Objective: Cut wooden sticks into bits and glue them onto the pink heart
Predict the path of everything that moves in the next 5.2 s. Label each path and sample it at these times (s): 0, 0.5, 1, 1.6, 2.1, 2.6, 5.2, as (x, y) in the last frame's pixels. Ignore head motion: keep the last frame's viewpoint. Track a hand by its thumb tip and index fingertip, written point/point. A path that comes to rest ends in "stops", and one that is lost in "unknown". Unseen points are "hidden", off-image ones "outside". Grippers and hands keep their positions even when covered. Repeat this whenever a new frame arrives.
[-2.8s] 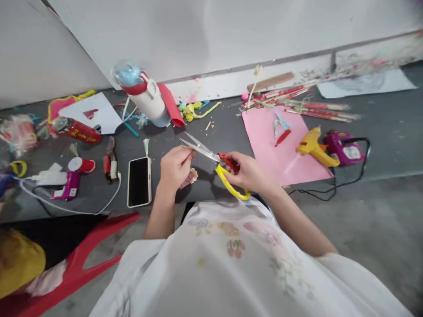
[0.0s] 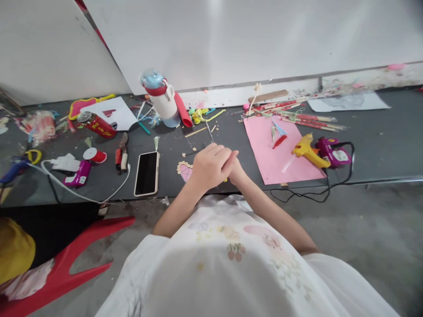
scissors with yellow and red handles: hidden (225, 173) (221, 173) (203, 154) (232, 153) (245, 157) hidden
left hand: (235, 154)/(226, 165) (195, 182)/(198, 188) (185, 181)/(187, 187) (162, 178)/(162, 184) (204, 162)/(202, 163) (228, 138)/(224, 136) unknown

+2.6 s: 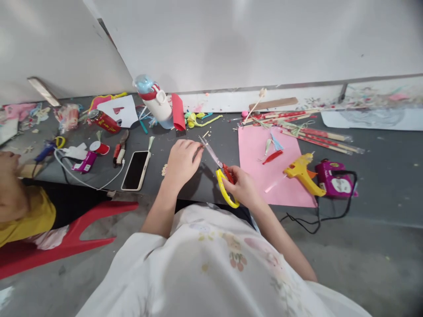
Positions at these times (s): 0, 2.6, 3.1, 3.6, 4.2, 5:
scissors with yellow and red handles: (222, 172) hidden hidden (205, 141) (208, 164) (207, 165)

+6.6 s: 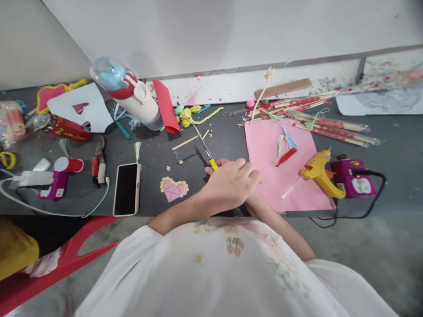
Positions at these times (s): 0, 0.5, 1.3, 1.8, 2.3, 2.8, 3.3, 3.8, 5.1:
scissors with yellow and red handles: hidden (214, 170) (221, 170) (221, 171) (221, 173) (224, 174) (224, 174) (225, 174) (225, 171)
thin wooden stick: (185, 143) (185, 143) (197, 167) (198, 167) (198, 168) (198, 170) (199, 169) (201, 169) (203, 165)
left hand: (254, 175)/(253, 177) (209, 173)/(208, 182) (196, 167)/(200, 168) (198, 168)/(199, 174) (196, 171)/(198, 181) (197, 168)/(194, 181) (200, 170)/(196, 183) (201, 166)/(195, 182) (201, 165)/(202, 173)

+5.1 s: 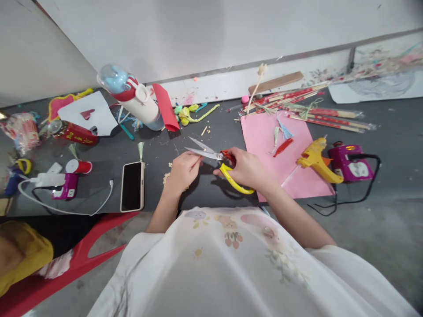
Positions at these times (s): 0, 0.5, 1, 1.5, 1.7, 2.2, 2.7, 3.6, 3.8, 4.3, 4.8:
right hand: (217, 169)/(230, 164) (218, 169)/(228, 162) (217, 169)/(227, 161) (215, 171)/(223, 157) (216, 170)/(226, 161) (215, 169)/(226, 162) (214, 170)/(223, 159) (211, 168)/(224, 161) (211, 168)/(223, 159) (211, 166)/(226, 162) (216, 171)/(227, 167)

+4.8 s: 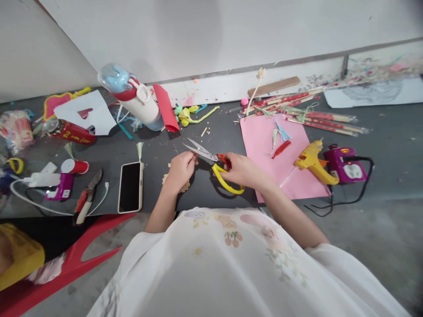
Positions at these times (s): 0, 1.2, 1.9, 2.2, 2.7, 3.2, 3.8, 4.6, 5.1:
scissors with yellow and red handles: (217, 164) (214, 167) (215, 173) (212, 171) (212, 171) (214, 168) (216, 168) (212, 172) (214, 173)
thin wooden stick: (196, 156) hidden hidden (190, 165) stops
left hand: (196, 157)/(197, 165) (192, 161)/(193, 170) (188, 169)/(192, 176) (188, 167)/(190, 173) (191, 172)/(195, 178) (189, 164)/(191, 168) (194, 169)/(200, 169) (191, 169)/(193, 175) (189, 167)/(191, 175)
right hand: (216, 172)/(227, 168) (209, 175)/(222, 171) (210, 180)/(220, 172) (208, 179)/(221, 174) (208, 180)/(215, 167) (208, 174)/(221, 171) (208, 179)/(218, 165) (210, 182)/(216, 172) (216, 181)/(224, 178)

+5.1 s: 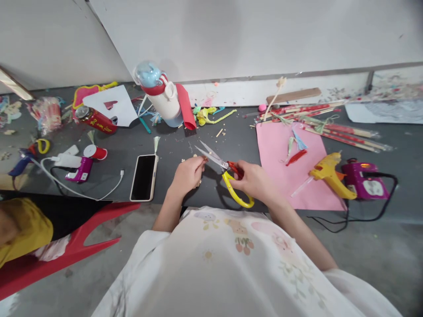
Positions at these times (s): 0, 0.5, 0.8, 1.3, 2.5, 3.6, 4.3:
scissors with yellow and red handles: (227, 172) (225, 171) (225, 170) (223, 170) (211, 175) (201, 189) (200, 187)
left hand: (204, 163)/(205, 171) (203, 168)/(206, 176) (201, 168)/(204, 176) (203, 164)/(203, 174) (192, 177)/(198, 181) (181, 190)/(188, 192) (181, 188)/(186, 193)
right hand: (229, 180)/(237, 177) (223, 181)/(227, 164) (224, 179)/(228, 169) (221, 178)/(228, 173) (210, 185)/(213, 173) (196, 199)/(203, 187) (196, 197)/(204, 186)

